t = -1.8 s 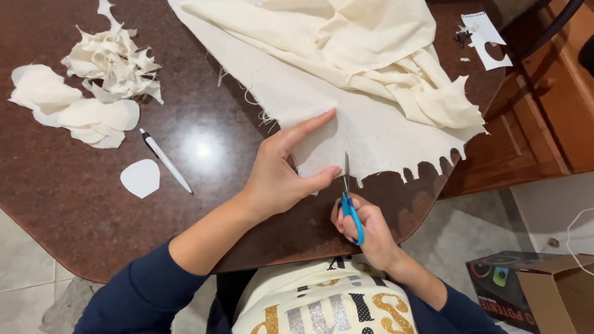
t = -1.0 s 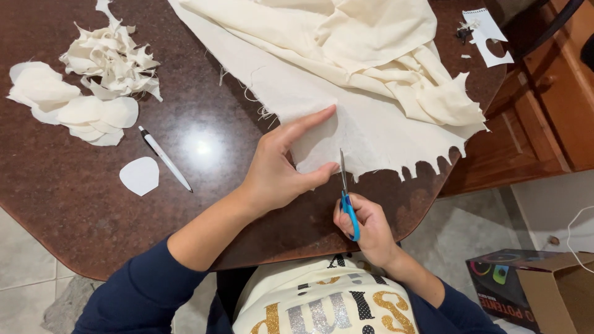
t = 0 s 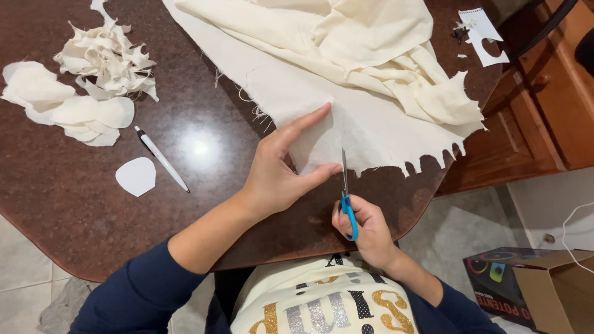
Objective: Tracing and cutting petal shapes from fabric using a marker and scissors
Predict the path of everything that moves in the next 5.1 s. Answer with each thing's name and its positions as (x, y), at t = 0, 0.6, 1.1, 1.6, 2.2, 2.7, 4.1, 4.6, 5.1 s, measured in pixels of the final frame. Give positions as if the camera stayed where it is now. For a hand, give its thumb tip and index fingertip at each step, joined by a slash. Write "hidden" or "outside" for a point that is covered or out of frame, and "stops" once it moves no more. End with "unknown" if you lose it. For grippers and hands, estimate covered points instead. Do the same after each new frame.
blue-handled scissors: (345, 198) (347, 195) (348, 194) (350, 193) (352, 189) (352, 194) (353, 184) (357, 183) (370, 186)
left hand: (339, 168)/(325, 105) (343, 174)/(331, 111) (346, 179)/(339, 119) (346, 178)/(338, 117) (348, 184)/(344, 123) (336, 161)/(334, 125) (336, 165)/(319, 105) (338, 170)/(326, 109) (333, 165)/(327, 123)
right hand: (339, 212)/(342, 227) (343, 209)/(343, 224) (344, 207)/(340, 220) (344, 204)/(343, 223) (349, 200)/(347, 216) (351, 210)/(346, 222) (351, 197)/(352, 216) (358, 195)/(362, 211) (369, 203)/(383, 210)

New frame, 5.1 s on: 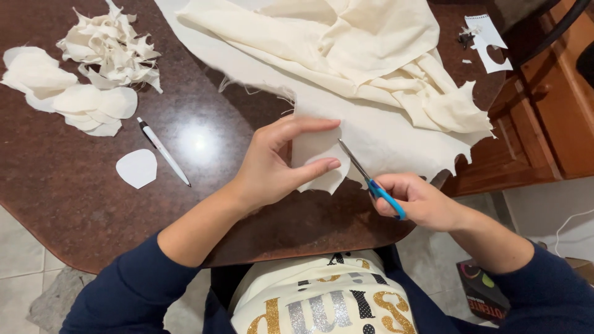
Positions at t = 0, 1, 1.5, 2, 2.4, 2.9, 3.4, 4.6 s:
blue-handled scissors: (373, 186) (366, 167) (365, 165) (363, 165) (356, 159) (335, 160) (336, 161) (345, 154)
large cream fabric sheet: (351, 83) (331, 60) (329, 64) (330, 70) (318, 62) (312, 65) (309, 67) (331, 55)
left hand: (339, 163)/(335, 120) (322, 142)/(317, 98) (323, 150)/(319, 104) (325, 167)/(328, 123) (308, 144)/(305, 123) (304, 145)/(304, 114) (299, 149)/(302, 109) (328, 165)/(305, 139)
right hand: (372, 202)/(385, 210) (369, 186)/(384, 188) (370, 185)/(384, 184) (372, 184)/(394, 175) (368, 175)/(373, 180) (347, 182)/(348, 186) (346, 180)/(356, 181) (358, 175)/(353, 175)

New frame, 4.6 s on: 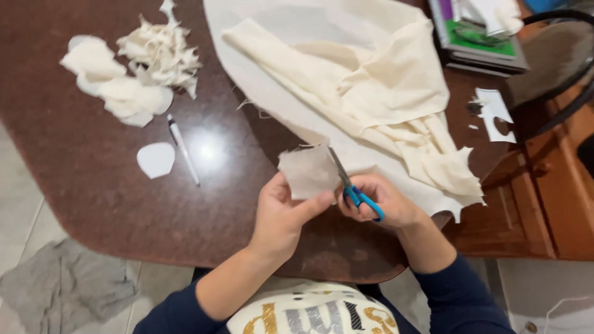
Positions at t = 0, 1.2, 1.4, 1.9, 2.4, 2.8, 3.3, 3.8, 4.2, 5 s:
blue-handled scissors: (351, 189) (346, 193) (348, 194) (326, 191) (326, 189) (332, 191) (328, 192) (332, 192) (326, 194) (323, 193)
large cream fabric sheet: (355, 102) (356, 110) (355, 109) (352, 107) (353, 109) (351, 108) (350, 109) (345, 111) stops
single cream fabric petal: (309, 173) (287, 183) (281, 184) (268, 186) (266, 184) (265, 186) (265, 188) (261, 191) (263, 196) (271, 205)
left hand: (334, 196)/(318, 168) (306, 181)/(303, 174) (301, 181)/(298, 174) (287, 186)/(282, 178) (281, 185)/(281, 182) (275, 189)/(274, 184) (278, 190)/(273, 193) (267, 191)/(266, 190) (272, 193)/(271, 198) (286, 198)/(282, 197)
right hand: (359, 210)/(354, 211) (351, 215)/(357, 213) (352, 218)/(366, 216) (329, 214)/(344, 211) (332, 214)/(347, 209) (343, 218)/(364, 200) (339, 219)/(358, 200) (344, 218)/(363, 198) (337, 222)/(357, 202) (334, 222)/(354, 200)

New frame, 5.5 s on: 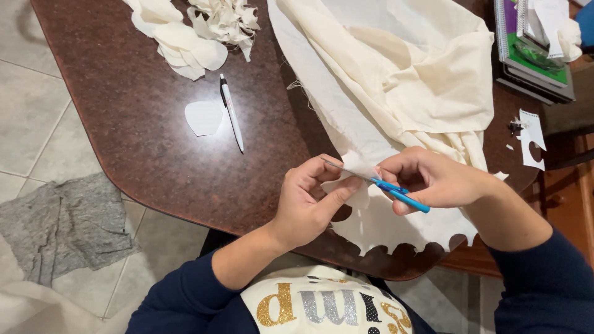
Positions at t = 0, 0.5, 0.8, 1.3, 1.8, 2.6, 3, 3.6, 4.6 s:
blue-handled scissors: (380, 183) (430, 150) (449, 183) (446, 221) (444, 222) (419, 197) (407, 225) (414, 223) (453, 233)
large cream fabric sheet: (394, 106) (393, 120) (393, 120) (393, 120) (393, 120) (409, 125) (413, 129) (421, 125) (407, 120)
pile of fabric scraps: (225, 19) (225, 19) (225, 19) (225, 19) outside outside stops
pile of fabric petals: (175, 34) (175, 34) (175, 34) (153, 30) (177, 42) stops
single cream fabric petal: (338, 189) (321, 186) (175, 32) hidden hidden hidden hidden hidden hidden
left hand: (357, 183)/(352, 179) (329, 179)/(329, 181) (195, 38)/(183, 22) (162, 61)/(154, 38) (251, 6)/outside (320, 163)/(327, 151) (326, 205)/(329, 178) (338, 180)/(338, 179) (361, 180)/(362, 178)
right hand: (393, 213)/(406, 194) (445, 177)/(420, 186) (461, 211)/(431, 216) (437, 228)/(424, 212) (434, 227)/(423, 217) (404, 209)/(424, 206) (392, 240)/(394, 239) (401, 235)/(395, 231) (455, 259)/(417, 221)

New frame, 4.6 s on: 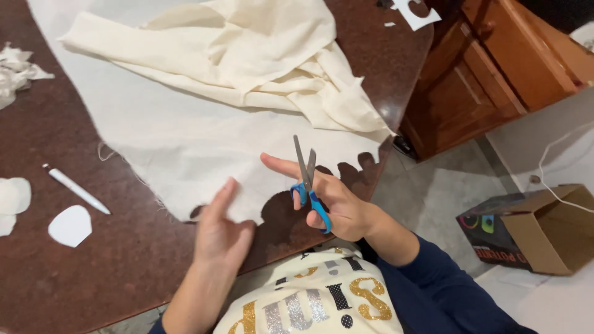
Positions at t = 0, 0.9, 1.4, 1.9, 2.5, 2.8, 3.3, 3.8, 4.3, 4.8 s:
blue-handled scissors: (308, 188) (324, 140) (333, 164) (356, 204) (301, 213) (301, 211) (302, 210) (301, 210) (329, 199) (341, 198)
left hand: (228, 184)/(235, 178) (252, 192)/(235, 163) (270, 198)/(255, 164) (266, 184)/(237, 146) (277, 190)/(247, 148) (278, 191)/(250, 149) (280, 192)/(251, 150) (279, 192)/(250, 151) (259, 186)/(228, 146) (266, 187)/(244, 152)
right hand: (309, 220)/(280, 195) (311, 162)/(313, 154) (328, 192)/(304, 161) (348, 225)/(345, 222) (300, 232)/(309, 235) (301, 232)/(313, 236) (303, 231)/(313, 239) (302, 233)/(312, 239) (346, 213)/(352, 203) (355, 215)/(358, 206)

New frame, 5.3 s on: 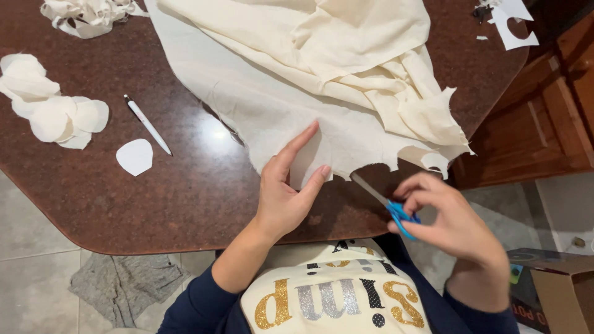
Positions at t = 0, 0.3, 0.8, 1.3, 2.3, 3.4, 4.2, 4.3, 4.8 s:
blue-handled scissors: (392, 206) (379, 229) (351, 205) (349, 204) (352, 196) (353, 195) (340, 193) stops
large cream fabric sheet: (316, 78) (315, 79) (313, 82) (312, 82) (316, 85) (314, 87) (301, 95) stops
left hand: (327, 168)/(314, 127) (334, 172)/(320, 123) (340, 180)/(326, 130) (340, 178)/(322, 129) (346, 188)/(335, 134) (333, 196)/(321, 136) (308, 182)/(284, 132) (308, 182)/(282, 131) (308, 187)/(282, 133)
right hand: (392, 228)/(408, 226) (383, 258)/(381, 252) (349, 222)/(345, 232) (343, 220)/(342, 234) (350, 208)/(342, 222) (348, 211)/(350, 223) (344, 207)/(343, 225) (341, 207)/(342, 225) (344, 210)/(351, 223)

